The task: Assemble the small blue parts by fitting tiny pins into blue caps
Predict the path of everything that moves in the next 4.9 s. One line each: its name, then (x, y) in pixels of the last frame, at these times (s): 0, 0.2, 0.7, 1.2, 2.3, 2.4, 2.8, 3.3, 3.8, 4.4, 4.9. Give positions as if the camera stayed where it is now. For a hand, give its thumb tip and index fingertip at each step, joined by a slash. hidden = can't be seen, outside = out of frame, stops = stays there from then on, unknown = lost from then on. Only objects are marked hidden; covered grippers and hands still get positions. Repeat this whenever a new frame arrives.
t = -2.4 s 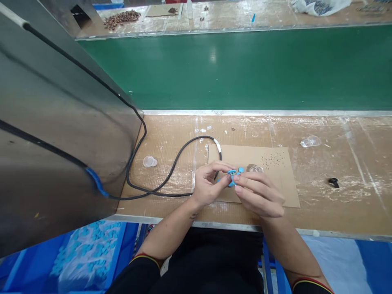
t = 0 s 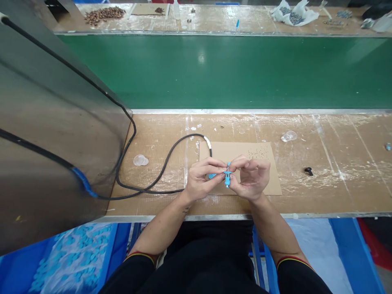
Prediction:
blue figure on round base: (228, 178) (228, 180) (228, 176) (221, 167) (220, 167) (220, 166) outside hidden hidden hidden hidden
left hand: (226, 177)/(229, 174) (227, 178)/(229, 176) (227, 175)/(228, 173) (222, 169)/(217, 171) (218, 164)/(214, 177) (218, 163)/(213, 177) (199, 155)/(199, 162) (206, 157)/(199, 159) (201, 152)/(197, 154) stops
right hand: (227, 175)/(243, 172) (226, 176)/(244, 174) (228, 172)/(242, 167) (224, 168)/(221, 169) (218, 172)/(217, 173) (221, 169)/(219, 171) outside (302, 213)/(299, 211) (290, 201)/(291, 200) stops

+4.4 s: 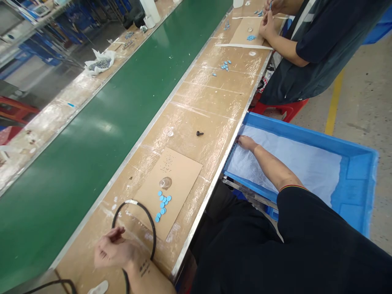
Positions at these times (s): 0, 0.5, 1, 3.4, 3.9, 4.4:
right hand: (234, 145)/(235, 143) (233, 145)/(235, 143) (250, 134)/(247, 130) (213, 67)/(225, 65) unknown

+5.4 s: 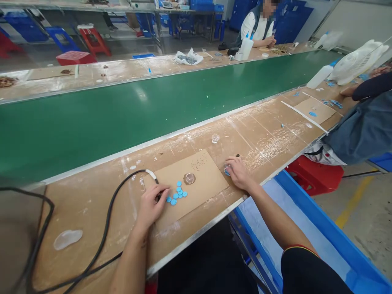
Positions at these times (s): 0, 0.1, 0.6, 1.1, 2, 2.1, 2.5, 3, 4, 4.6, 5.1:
small blue figure with pins: (282, 126) (282, 126) hidden hidden (243, 167) (243, 168) (243, 154) (196, 159) (194, 164) stops
round blue cap: (168, 199) (168, 199) (168, 199) (168, 199) (168, 199) (168, 199) (166, 198) (148, 190) (136, 187) (138, 189) (143, 187)
left hand: (167, 190)/(169, 192) (167, 190)/(168, 192) (167, 187)/(168, 190) (168, 190)/(169, 192) (173, 201)/(175, 196) (173, 201)/(175, 196) (165, 197)/(170, 196) (152, 190)/(151, 190) (140, 188)/(140, 186) (145, 190)/(137, 188) (148, 190)/(139, 188)
right hand: (231, 165)/(228, 165) (252, 152)/(248, 151) (273, 128)/(276, 128) (255, 174)/(250, 164) (241, 172)/(241, 167) (242, 171)/(242, 169) (235, 159)/(236, 154) (194, 162)/(193, 159) (192, 164)/(192, 165) (193, 166)/(194, 164) (195, 167)/(195, 164)

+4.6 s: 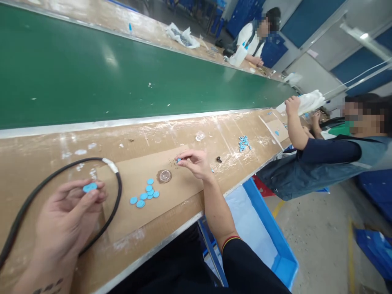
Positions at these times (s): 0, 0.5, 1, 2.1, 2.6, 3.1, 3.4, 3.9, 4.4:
small blue figure with pins: (179, 161) (180, 161) (180, 162) (169, 176) (168, 176) (169, 176) (168, 175) (179, 163) (126, 193)
round blue cap: (90, 188) (100, 185) (98, 187) (86, 189) (88, 188) (83, 190) (84, 191) (104, 195) (100, 208)
left hand: (103, 191)/(88, 184) (107, 188)/(93, 184) (102, 183)/(94, 183) (93, 191)/(89, 184) (94, 191)/(91, 185) (89, 193)/(90, 185) (90, 193)/(91, 185) (104, 201)/(109, 189) (90, 217)/(109, 199)
right hand: (177, 164)/(177, 160) (178, 165)/(178, 161) (179, 164)/(179, 162) (170, 176)/(171, 176) (168, 177)/(170, 177) (169, 177)/(172, 177) (168, 177)/(170, 178) (178, 166)/(183, 163) (125, 197)/(132, 188)

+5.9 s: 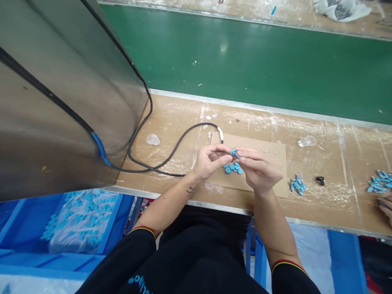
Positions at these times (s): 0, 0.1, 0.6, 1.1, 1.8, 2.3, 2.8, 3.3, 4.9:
small blue figure with pins: (236, 155) (236, 157) (236, 165) (233, 167) (234, 167) (236, 167) (237, 168) (229, 163) hidden
round blue cap: (233, 153) (233, 153) (236, 159) (235, 159) (235, 160) (236, 159) (237, 161) hidden hidden
left hand: (234, 157)/(232, 156) (236, 158)/(232, 156) (237, 162)/(237, 162) (235, 161)/(233, 160) (232, 160)/(234, 160) (230, 159)/(233, 160) (235, 162)/(235, 163) (232, 160)/(227, 159) (218, 139)/(206, 139)
right hand: (235, 162)/(237, 163) (234, 163)/(235, 166) (236, 160)/(250, 146) (235, 162)/(254, 153) (232, 160)/(252, 150) (234, 160)/(249, 152) (236, 163)/(257, 151) (234, 162)/(229, 158) (296, 207)/(296, 209)

